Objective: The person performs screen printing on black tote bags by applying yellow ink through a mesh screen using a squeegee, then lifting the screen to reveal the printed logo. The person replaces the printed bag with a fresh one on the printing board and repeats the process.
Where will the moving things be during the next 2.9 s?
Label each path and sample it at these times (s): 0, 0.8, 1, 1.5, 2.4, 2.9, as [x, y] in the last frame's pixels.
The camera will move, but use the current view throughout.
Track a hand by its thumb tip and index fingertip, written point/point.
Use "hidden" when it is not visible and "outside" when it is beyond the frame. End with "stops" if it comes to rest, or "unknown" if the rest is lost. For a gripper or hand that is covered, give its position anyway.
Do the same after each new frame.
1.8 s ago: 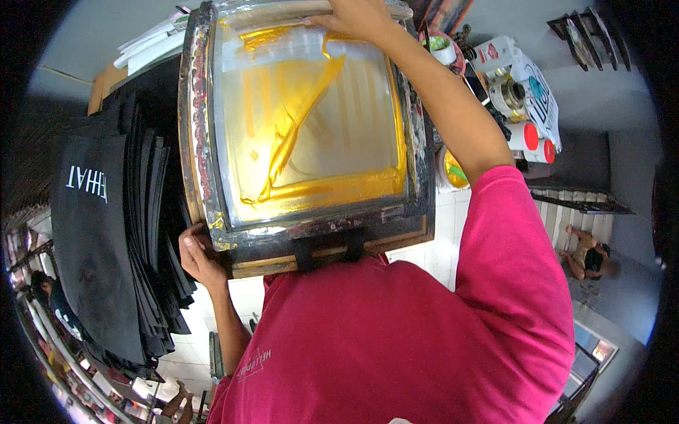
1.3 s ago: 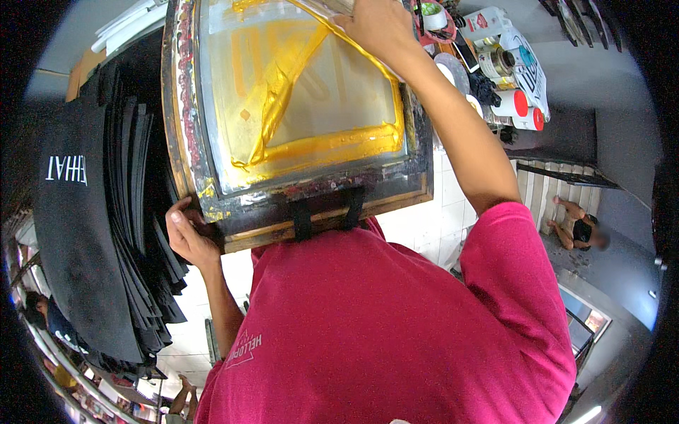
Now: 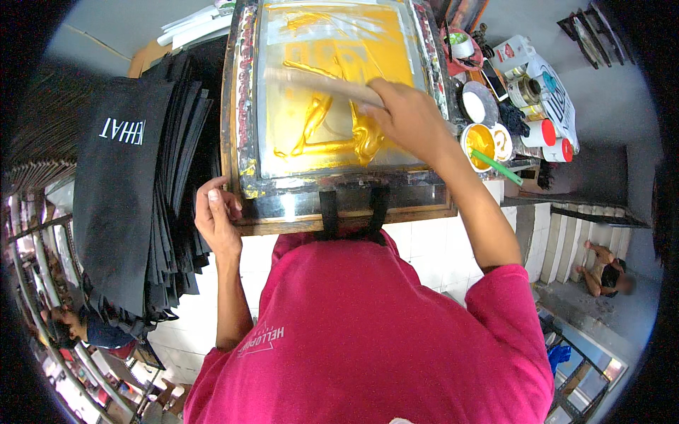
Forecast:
wooden squeegee: [334, 88] [336, 61] [325, 12] [330, 10] [343, 146] [347, 170]
left hand: [213, 189]/[225, 179] [214, 149]/[223, 145] [239, 87]/[236, 84] [289, 16]/[285, 7] [283, 163]/[286, 141] [291, 197]/[254, 145]
right hand: [369, 104]/[377, 95] [355, 68]/[351, 56] [348, 20]/[345, 6] [357, 22]/[382, 15] [378, 158]/[401, 139] [389, 175]/[397, 158]

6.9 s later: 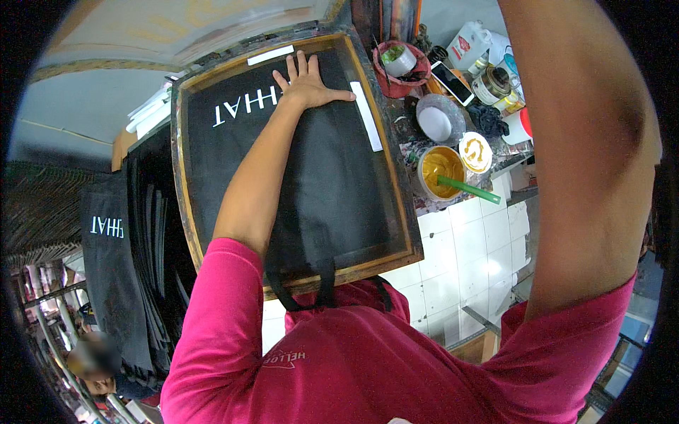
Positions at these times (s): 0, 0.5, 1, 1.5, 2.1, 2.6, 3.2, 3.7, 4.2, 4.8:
wooden squeegee: hidden hidden hidden [276, 211] [273, 229] [266, 177] [270, 54] [235, 67] stops
mesh printing screen frame: hidden hidden [193, 10] [273, 144] [292, 149] [269, 147] [292, 155] [274, 156] stops
black tote bag: [297, 170] [302, 214] [311, 271] stops

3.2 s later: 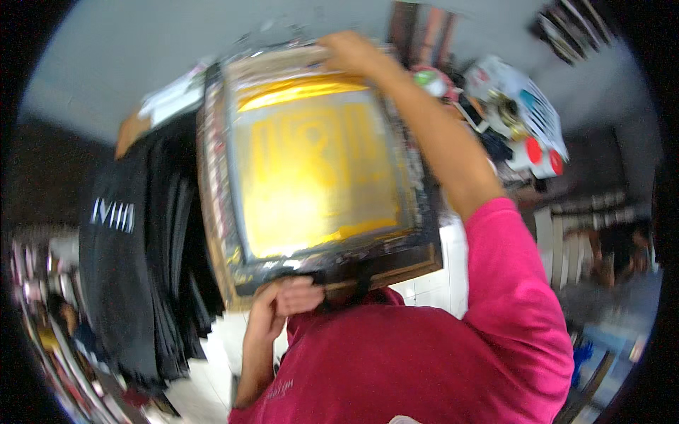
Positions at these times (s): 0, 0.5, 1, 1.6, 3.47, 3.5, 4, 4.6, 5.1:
wooden squeegee: [297, 61] [261, 71] [265, 70] [261, 72] [312, 234] [314, 240] [318, 252] hidden hidden
mesh printing screen frame: [316, 164] [303, 164] [303, 164] [303, 164] [303, 164] [303, 164] [303, 164] [254, 3] outside
black tote bag: [337, 278] [337, 278] [337, 278] [337, 278] [337, 278] [337, 278] [337, 278] [337, 278] [303, 164]
left hand: [284, 283]/[303, 284] [218, 87]/[211, 69] [227, 88]/[227, 78] [226, 90]/[224, 80] [277, 253]/[264, 242] [279, 260]/[267, 247] [276, 279]/[207, 268] [205, 190]/[191, 178] [213, 193]/[202, 192]
right hand: [313, 71]/[313, 52] [285, 87]/[302, 69] [289, 85]/[304, 70] [289, 86]/[304, 71] [348, 230]/[363, 207] [350, 236]/[363, 214] [366, 239]/[368, 227] outside outside

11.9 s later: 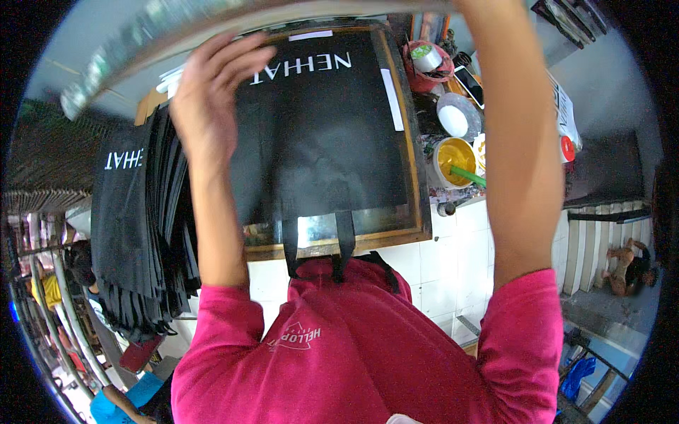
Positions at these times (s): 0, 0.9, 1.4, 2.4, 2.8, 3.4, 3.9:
wooden squeegee: hidden [283, 201] [266, 61] [267, 121] [286, 204] [248, 167] hidden
mesh printing screen frame: [239, 21] [272, 135] [281, 140] [268, 146] [268, 146] [254, 117] [249, 10]
black tote bag: [313, 132] [313, 132] [313, 132] [313, 132] [313, 132] [313, 132] [296, 134]
left hand: [179, 78]/[222, 50] [270, 243]/[278, 237] [261, 244]/[281, 236] [236, 139]/[228, 126] [245, 224]/[239, 207] [211, 225]/[113, 220] [209, 151]/[198, 156]
right hand: outside [324, 195]/[327, 180] [292, 63]/[297, 41] [296, 128]/[320, 103] [324, 201]/[334, 182] [323, 147]/[326, 130] unknown

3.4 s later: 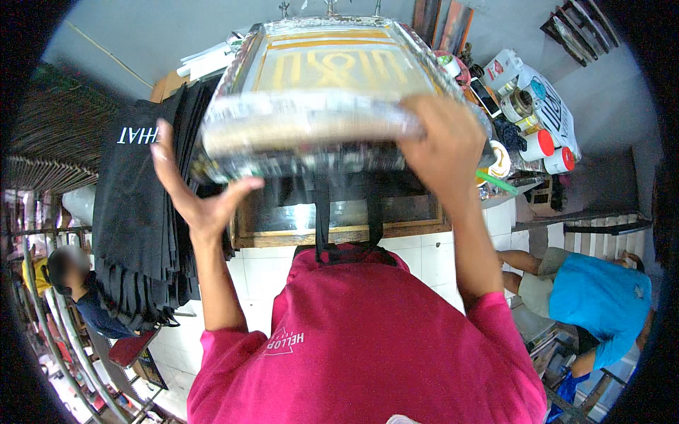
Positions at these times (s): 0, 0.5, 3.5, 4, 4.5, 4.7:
wooden squeegee: [324, 125] hidden hidden hidden hidden [329, 53]
mesh printing screen frame: [334, 83] outside hidden hidden outside [322, 95]
black tote bag: [345, 191] [339, 120] hidden hidden hidden hidden
black tote bag: [129, 191] [129, 191] [343, 138] [344, 132] [386, 106] [386, 106]
left hand: [263, 179]/[158, 142] [252, 117]/[237, 121] [406, 86]/[379, 46] [410, 84]/[380, 45] outside [275, 165]/[293, 181]

